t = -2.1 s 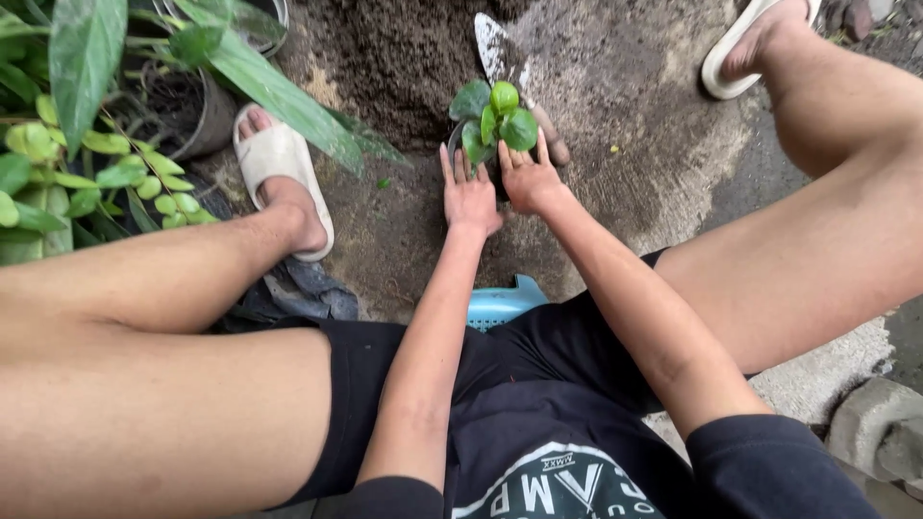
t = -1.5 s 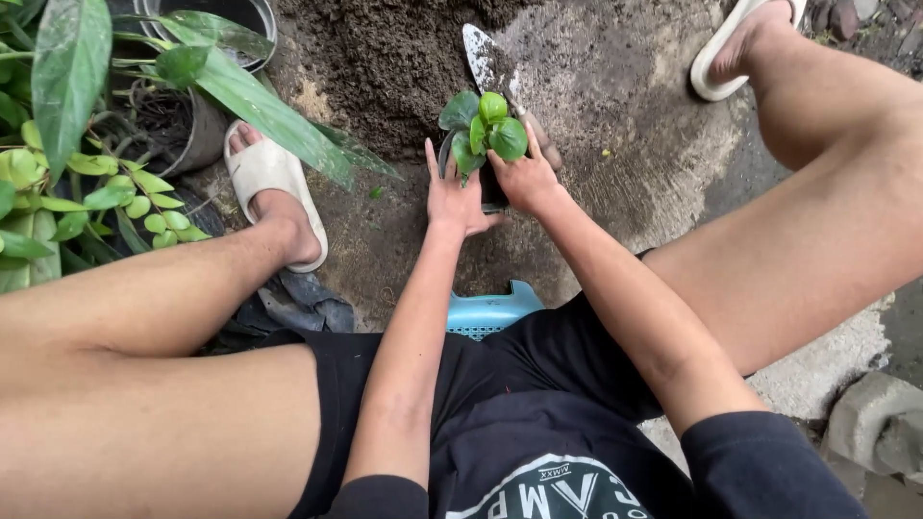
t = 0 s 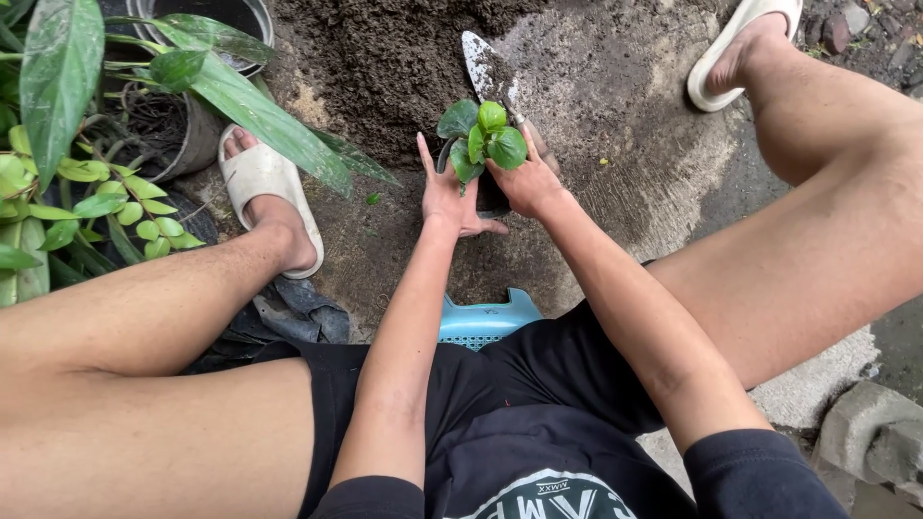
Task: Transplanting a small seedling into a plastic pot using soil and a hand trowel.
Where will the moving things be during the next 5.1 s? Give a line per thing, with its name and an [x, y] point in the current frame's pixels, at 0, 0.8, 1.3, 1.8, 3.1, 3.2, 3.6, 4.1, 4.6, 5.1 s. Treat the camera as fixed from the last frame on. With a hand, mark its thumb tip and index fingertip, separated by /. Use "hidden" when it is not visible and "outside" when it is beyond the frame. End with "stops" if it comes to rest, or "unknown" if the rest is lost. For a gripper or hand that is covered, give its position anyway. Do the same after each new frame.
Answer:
left hand: [512, 234]/[480, 153] [509, 220]/[475, 159] [510, 220]/[477, 154] [504, 230]/[473, 173] [512, 233]/[478, 170] [512, 232]/[477, 170] [478, 198]/[472, 178] [431, 187]/[428, 178] [438, 194]/[435, 183] [435, 193]/[427, 176]
right hand: [509, 190]/[480, 154] [506, 185]/[485, 161] [504, 176]/[482, 156] [502, 205]/[486, 163] [497, 196]/[483, 162] [497, 195]/[482, 160] [488, 199]/[489, 164] [480, 223]/[462, 194] [473, 214]/[453, 185] [507, 204]/[490, 173]

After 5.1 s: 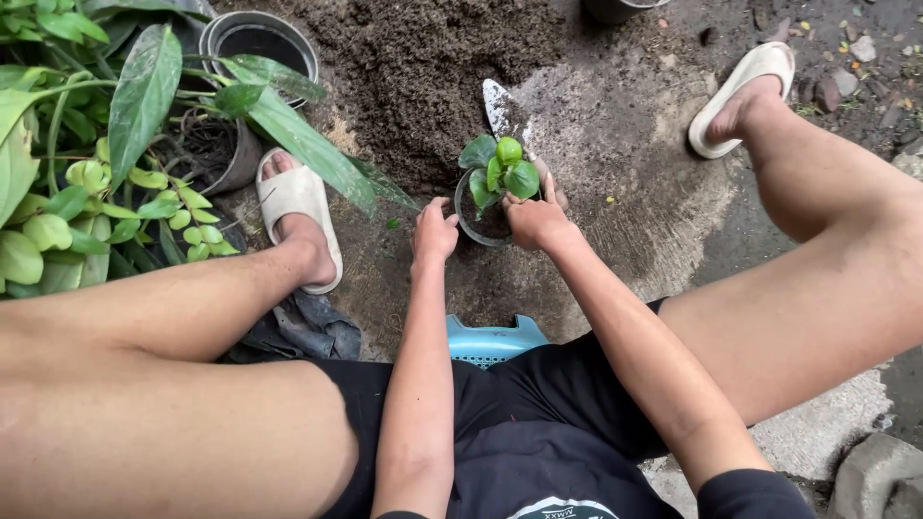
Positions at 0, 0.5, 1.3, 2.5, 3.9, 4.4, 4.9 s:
metal hand trowel with wooden handle: [518, 137] [518, 137] [518, 137] [519, 134] [604, 156] [585, 205] [566, 203]
left hand: [454, 217]/[446, 202] [455, 216]/[445, 208] [458, 213]/[447, 214] [436, 196]/[444, 210] [427, 212]/[439, 214] stops
right hand: [520, 231]/[506, 202] [521, 214]/[515, 193] [522, 214]/[506, 187] [535, 187]/[541, 166] [652, 195]/[654, 173] [610, 249]/[618, 228] [597, 255]/[592, 210]

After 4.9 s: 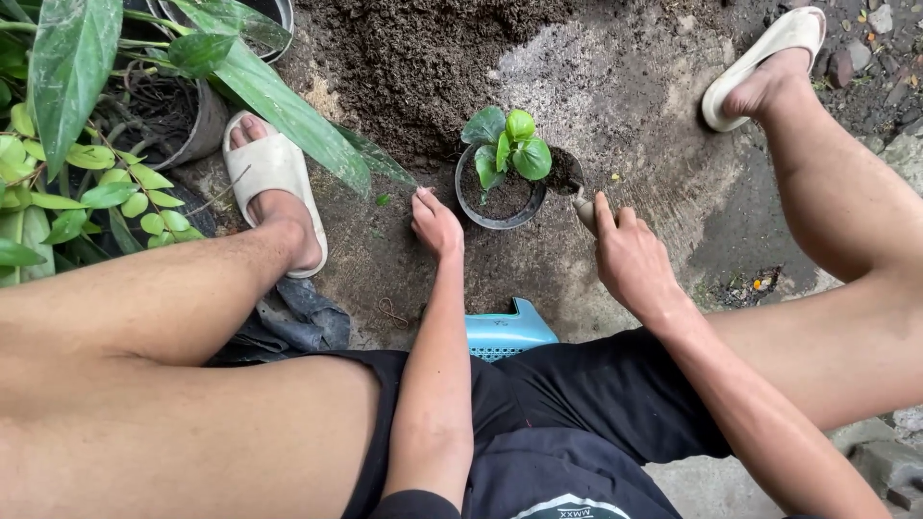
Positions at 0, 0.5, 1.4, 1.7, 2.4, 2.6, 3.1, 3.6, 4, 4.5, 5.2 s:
metal hand trowel with wooden handle: [573, 189] [578, 194] [612, 162] [566, 106] [587, 74] [648, 123] [549, 228] [524, 228] [520, 232] [523, 222] [514, 241]
right hand: [605, 249]/[602, 199] [598, 255]/[599, 203] [647, 211]/[646, 169] [592, 152]/[592, 118] [634, 123]/[624, 82] [719, 169]/[694, 129] [603, 257]/[595, 224] [560, 245]/[557, 228] [563, 240]/[551, 240] [565, 234]/[554, 246] [572, 247]/[557, 252]

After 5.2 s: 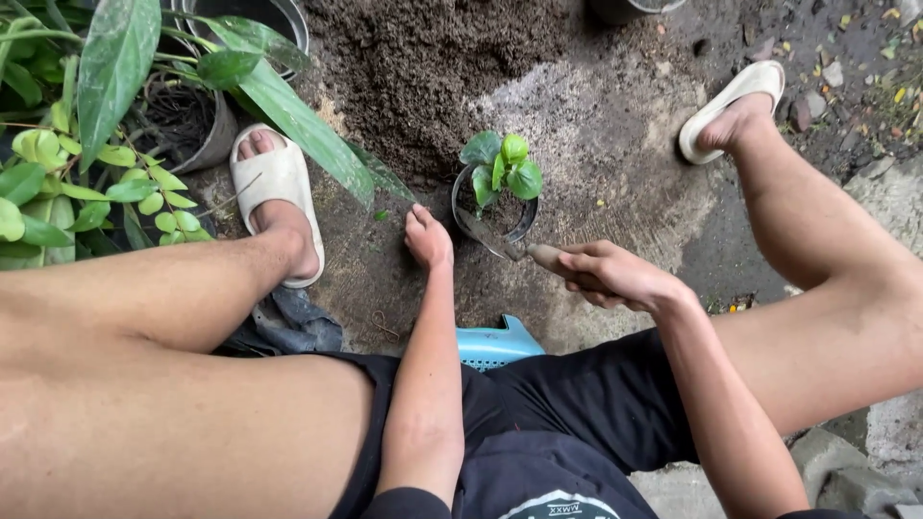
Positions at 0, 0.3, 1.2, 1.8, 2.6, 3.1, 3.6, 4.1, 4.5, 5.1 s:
metal hand trowel with wooden handle: [513, 248] [617, 232] [548, 138] stops
left hand: [415, 205]/[427, 211] [414, 204]/[425, 210] [449, 190]/[447, 195] [452, 191]/[454, 197] [453, 191]/[456, 200] [453, 190]/[455, 199] [452, 188]/[457, 198] [454, 189]/[458, 200] [454, 189]/[459, 200] [452, 187]/[450, 195]
right hand: [567, 255]/[552, 262] [684, 254]/[658, 235] [552, 204]/[551, 185] [514, 236]/[508, 189] [524, 216]/[507, 187] [519, 207]/[504, 185] [516, 235]/[509, 191] [517, 236]/[510, 189] [509, 255]/[491, 203] [501, 254]/[478, 209]

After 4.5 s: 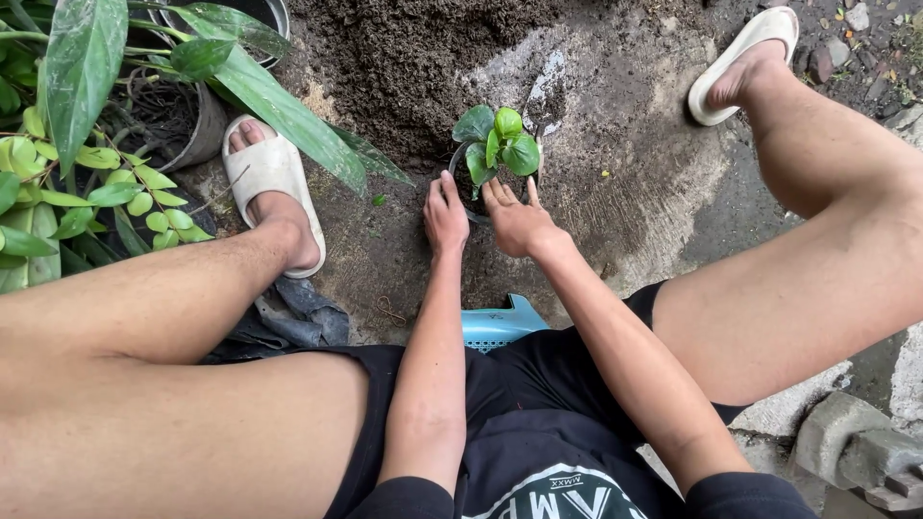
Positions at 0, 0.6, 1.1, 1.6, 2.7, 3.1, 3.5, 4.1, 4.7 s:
left hand: [446, 174]/[454, 185] [445, 172]/[445, 180] [443, 171]/[444, 179] [445, 171]/[444, 179] [448, 174]/[436, 174] stops
right hand: [508, 238]/[487, 185] [500, 238]/[474, 192] [487, 233]/[457, 185] [486, 226]/[464, 170] [491, 228]/[470, 194] [495, 221]/[473, 193] [501, 222]/[478, 193] [479, 219]/[460, 171] [477, 225]/[461, 187]

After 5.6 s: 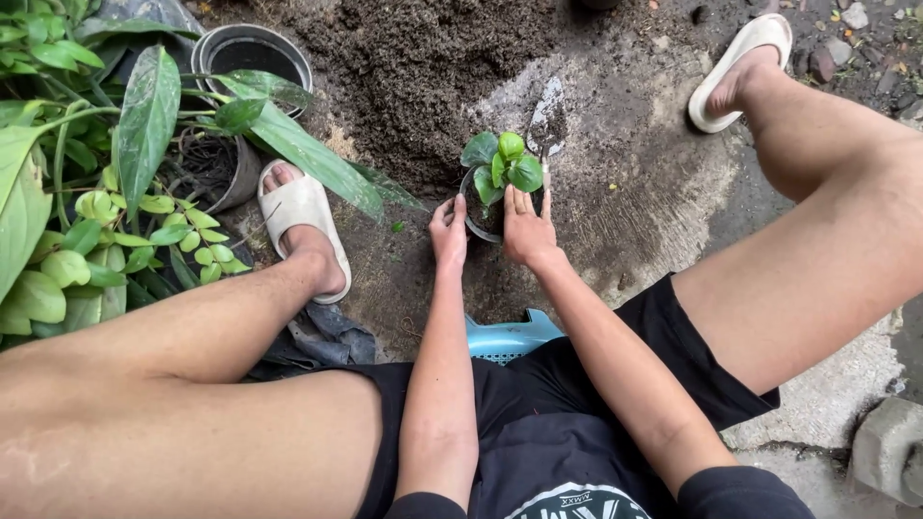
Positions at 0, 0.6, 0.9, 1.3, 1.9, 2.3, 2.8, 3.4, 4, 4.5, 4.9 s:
left hand: [458, 194]/[451, 200] [461, 190]/[452, 196] [460, 191]/[451, 197] [463, 188]/[451, 193] [462, 190]/[449, 197] [464, 191]/[449, 197] [463, 192]/[446, 197] [462, 191]/[446, 198] [462, 190]/[448, 197] [455, 200]/[435, 192] [490, 217]/[481, 195]
right hand: [517, 241]/[511, 191] [489, 250]/[482, 203] [482, 240]/[469, 192] [494, 244]/[474, 204] [520, 252]/[496, 215] [508, 255]/[484, 216] [523, 240]/[507, 198] [490, 233]/[521, 180] [493, 228]/[547, 150] [503, 220]/[558, 151] [509, 243]/[507, 190]

